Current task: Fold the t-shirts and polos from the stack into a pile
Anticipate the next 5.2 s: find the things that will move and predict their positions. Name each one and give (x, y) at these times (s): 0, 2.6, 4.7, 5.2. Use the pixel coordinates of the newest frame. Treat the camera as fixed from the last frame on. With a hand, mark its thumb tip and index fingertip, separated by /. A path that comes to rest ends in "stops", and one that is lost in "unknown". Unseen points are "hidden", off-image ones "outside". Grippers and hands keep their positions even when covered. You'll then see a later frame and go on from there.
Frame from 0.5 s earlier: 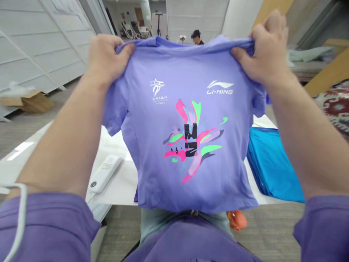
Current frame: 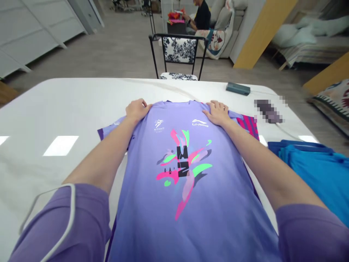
lavender Li-Ning t-shirt: (185, 171) outside stops
blue t-shirt with white PEAK logo: (322, 178) outside hidden hidden

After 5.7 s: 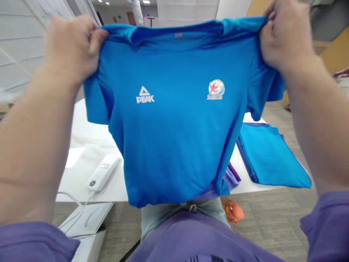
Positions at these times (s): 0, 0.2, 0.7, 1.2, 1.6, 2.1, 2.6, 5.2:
blue t-shirt with white PEAK logo: (177, 120) (176, 136) (174, 147) (173, 149) (173, 149) (173, 149) (173, 149) hidden
blue t-shirt with white PEAK logo: (273, 156) (273, 156) (273, 156) (273, 156) (264, 148) (243, 194) (238, 192) hidden
right hand: (269, 26)/(257, 18) (216, 78)/(214, 75) (198, 107)/(202, 103) (246, 136)/(255, 136) (279, 163)/(278, 168) (293, 260)/(278, 246) (270, 208)/(256, 195) unknown

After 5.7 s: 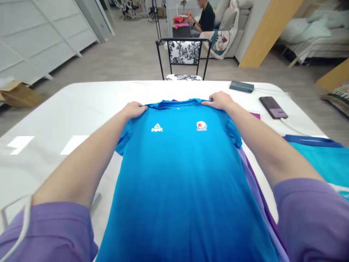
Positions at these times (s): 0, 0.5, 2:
turquoise t-shirt with green PEAK logo: (327, 164) (327, 164) (307, 224)
left hand: (147, 107)/(143, 111) (152, 110)/(144, 105) outside
right hand: (201, 103)/(211, 103) (202, 106)/(209, 100) outside/(348, 173)

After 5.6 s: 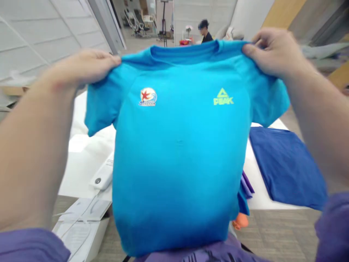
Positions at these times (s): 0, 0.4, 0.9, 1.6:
turquoise t-shirt with green PEAK logo: (180, 146) (181, 150) (181, 147) (186, 156)
navy polo shirt: (286, 166) (286, 166) (286, 166) (269, 157)
right hand: (253, 37)/(249, 49) (198, 103)/(202, 104) (203, 109)/(206, 105) (294, 173)/(293, 177)

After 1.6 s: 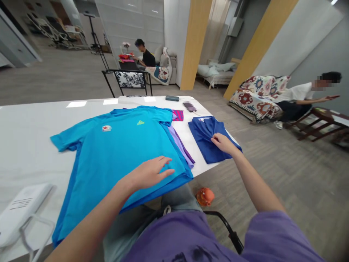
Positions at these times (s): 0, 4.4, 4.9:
navy polo shirt: (212, 138) (139, 158) (143, 159)
left hand: (174, 172)/(174, 163) (103, 109)/(93, 115) (81, 120)/(75, 121)
right hand: (212, 139)/(213, 143) (145, 106)/(152, 103) (172, 106)/(174, 105)

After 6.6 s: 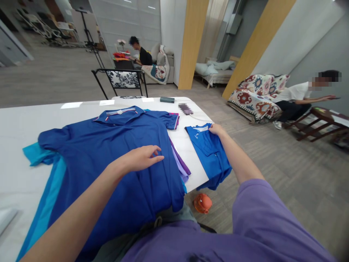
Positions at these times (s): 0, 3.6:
blue Yantai Marathon t-shirt: (210, 153) (134, 168)
left hand: (164, 157)/(163, 152) (74, 103)/(69, 110)
right hand: (208, 129)/(210, 129) (152, 98)/(150, 96)

